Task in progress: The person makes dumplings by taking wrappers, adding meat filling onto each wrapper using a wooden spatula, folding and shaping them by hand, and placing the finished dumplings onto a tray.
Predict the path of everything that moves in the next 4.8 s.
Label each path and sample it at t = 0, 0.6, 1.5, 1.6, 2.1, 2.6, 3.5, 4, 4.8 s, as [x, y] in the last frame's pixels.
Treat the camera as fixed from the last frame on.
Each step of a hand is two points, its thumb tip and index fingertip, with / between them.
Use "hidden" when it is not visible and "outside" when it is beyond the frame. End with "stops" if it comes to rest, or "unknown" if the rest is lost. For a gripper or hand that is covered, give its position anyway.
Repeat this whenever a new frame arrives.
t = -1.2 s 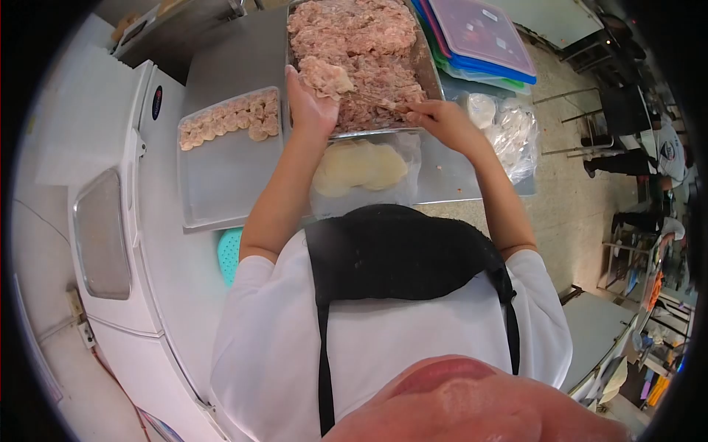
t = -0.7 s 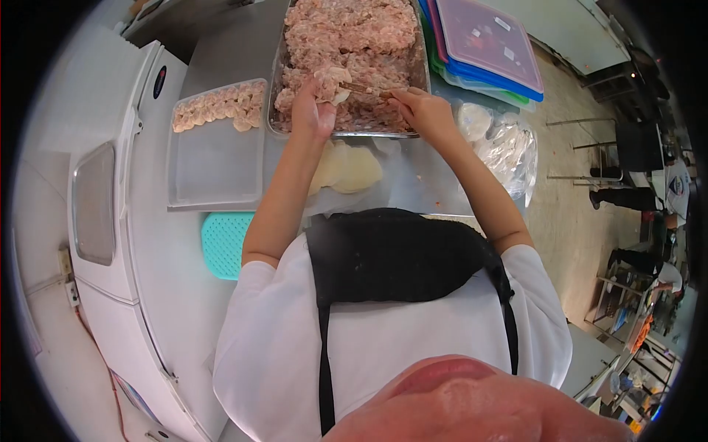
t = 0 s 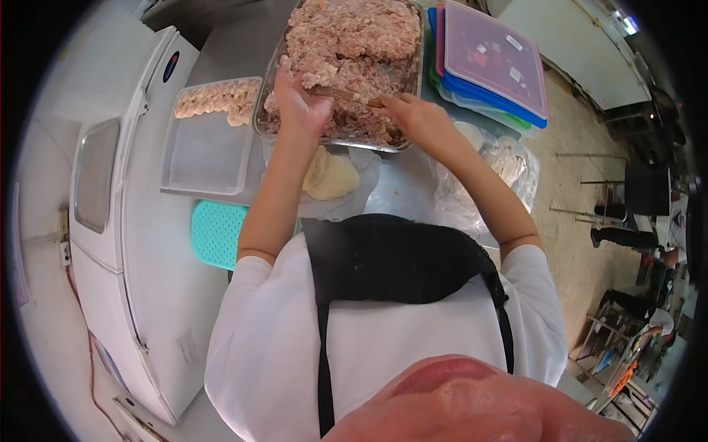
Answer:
wooden spatula: [350, 97] [354, 99] [328, 113] [331, 101] [336, 117] [303, 84] [270, 123] [284, 133] [369, 143]
dumpling wrapper with meat filling: [313, 87] [323, 100] [305, 101] [305, 92] [257, 96] [272, 89] [239, 108] [198, 116] [224, 112]
left hand: [285, 61]/[315, 56] [343, 116]/[346, 84] [325, 124]/[328, 94] [318, 108]/[315, 89] [269, 118]/[273, 85] [284, 106]/[283, 90] [246, 133]/[255, 103] [205, 130]/[203, 109] [231, 119]/[219, 97]
right hand: [389, 115]/[386, 104] [395, 114]/[387, 108] [370, 140]/[367, 128] [370, 127]/[370, 113] [345, 142]/[353, 126] [322, 133]/[328, 113] [294, 146]/[303, 127] [289, 153]/[301, 138] [373, 175]/[373, 169]

